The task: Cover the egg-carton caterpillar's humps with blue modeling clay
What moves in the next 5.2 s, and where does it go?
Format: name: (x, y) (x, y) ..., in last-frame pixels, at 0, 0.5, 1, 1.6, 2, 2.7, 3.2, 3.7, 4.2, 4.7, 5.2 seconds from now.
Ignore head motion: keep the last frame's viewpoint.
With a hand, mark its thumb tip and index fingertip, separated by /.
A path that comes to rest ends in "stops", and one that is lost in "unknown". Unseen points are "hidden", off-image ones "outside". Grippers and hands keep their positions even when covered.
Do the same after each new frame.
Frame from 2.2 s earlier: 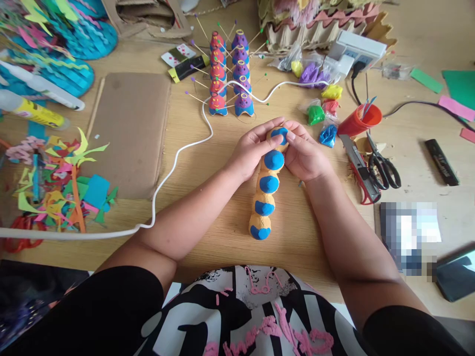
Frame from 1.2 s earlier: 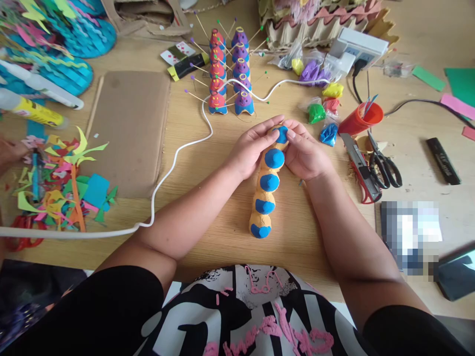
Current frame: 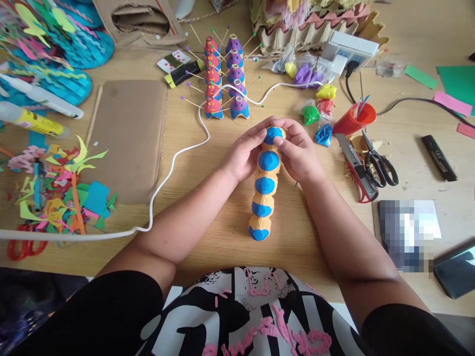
left hand: (259, 118)/(273, 113) (267, 127)/(276, 118) (270, 126)/(278, 118) (270, 130)/(277, 120) (270, 133)/(277, 119) (263, 126)/(271, 116) stops
right hand: (274, 135)/(276, 125) (285, 126)/(285, 129) (285, 133)/(286, 128) (285, 132)/(287, 130) (284, 129)/(288, 130) (285, 133)/(286, 128) (282, 134)/(286, 128) (282, 138)/(285, 128) (280, 142)/(288, 132) (280, 141)/(289, 129) (280, 137)/(286, 128)

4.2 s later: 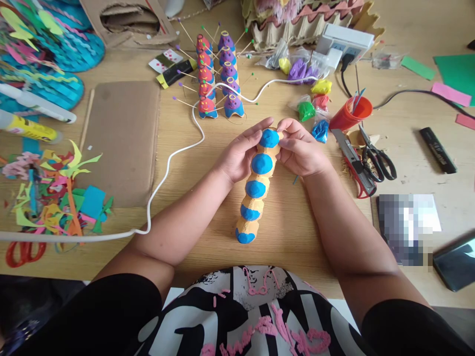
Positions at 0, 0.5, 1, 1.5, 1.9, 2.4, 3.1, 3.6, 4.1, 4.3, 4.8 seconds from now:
yellow egg-carton strip with blue clay humps: (257, 188) (257, 187) (258, 187) (258, 188) (264, 186) (264, 186) (269, 191) (264, 190) (262, 183) stops
thin blue sculpting tool: (295, 179) (295, 179) (295, 179) (295, 179) (295, 179) (295, 179) (295, 179) (295, 179) (295, 179) (295, 179) (291, 162)
left hand: (258, 125)/(268, 118) (258, 124)/(266, 112) (257, 123)/(265, 112) (259, 127)/(270, 118) (259, 120)/(268, 109) (267, 126)/(271, 111) (278, 142)/(274, 117) (266, 127)/(266, 113) (253, 121)/(258, 110) (245, 117)/(260, 110) (245, 114)/(262, 111)
right hand: (275, 140)/(283, 129) (274, 138)/(284, 126) (275, 134)/(281, 125) (278, 134)/(282, 127) (271, 136)/(277, 123) (273, 141)/(277, 126) (274, 122)/(280, 130) (276, 119)/(268, 127) (311, 96)/(310, 111) (300, 134)/(300, 137) (314, 163)/(311, 174)

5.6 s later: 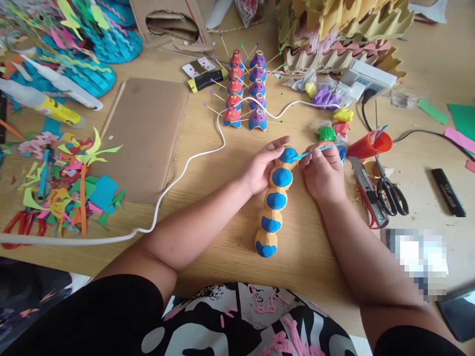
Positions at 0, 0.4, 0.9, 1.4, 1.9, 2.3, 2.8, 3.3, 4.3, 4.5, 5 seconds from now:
thin blue sculpting tool: (312, 152) (319, 156) (323, 157) (321, 161) (321, 161) (320, 161) (319, 161) (317, 160) (317, 161) (317, 161) (321, 158)
right hand: (312, 151)/(314, 153) (297, 158)/(302, 157) (297, 159)/(300, 160) (296, 162)/(299, 163) (297, 161)/(299, 160) (295, 161)/(298, 161) (293, 162)/(298, 161) (292, 162)/(297, 162) (291, 161)/(298, 160) (290, 162)/(297, 161) (304, 156)/(304, 158)

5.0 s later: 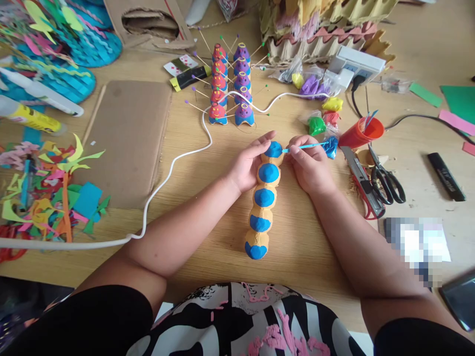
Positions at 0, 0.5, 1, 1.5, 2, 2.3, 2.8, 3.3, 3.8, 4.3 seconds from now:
left hand: (270, 141)/(274, 128) (271, 142)/(278, 130) (272, 142)/(276, 128) (270, 141)/(275, 129) (270, 140)/(275, 129) (269, 140)/(274, 128) (269, 139)/(275, 128) (264, 137)/(273, 126) stops

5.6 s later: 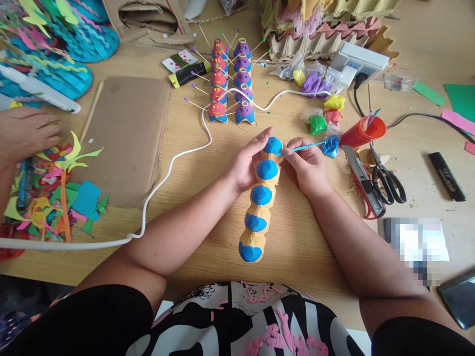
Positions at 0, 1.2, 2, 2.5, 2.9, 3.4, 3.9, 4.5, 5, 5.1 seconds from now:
left hand: (264, 133)/(268, 124) (264, 134)/(270, 124) (266, 135)/(272, 125) (264, 134)/(269, 125) (264, 133)/(269, 125) (264, 133)/(271, 125) (270, 137)/(278, 128) (274, 137)/(274, 127) (279, 139)/(278, 130) (280, 140)/(279, 133)
right hand: (284, 149)/(287, 154) (286, 148)/(289, 153) (285, 148)/(287, 153) (286, 149)/(288, 155) (284, 148)/(288, 154) (286, 149)/(290, 150) (285, 149)/(290, 149) (292, 148)/(293, 151) stops

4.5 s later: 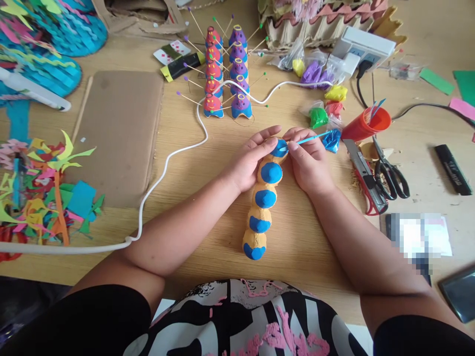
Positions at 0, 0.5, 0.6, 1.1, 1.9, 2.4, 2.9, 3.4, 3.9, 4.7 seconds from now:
left hand: (272, 131)/(272, 122) (277, 133)/(277, 124) (279, 134)/(277, 127) (283, 135)/(279, 135) (287, 139)/(283, 137) (288, 141)/(284, 138) (284, 139)/(287, 139) (285, 142)/(288, 141) (283, 139)/(283, 137) (272, 131)/(274, 130)

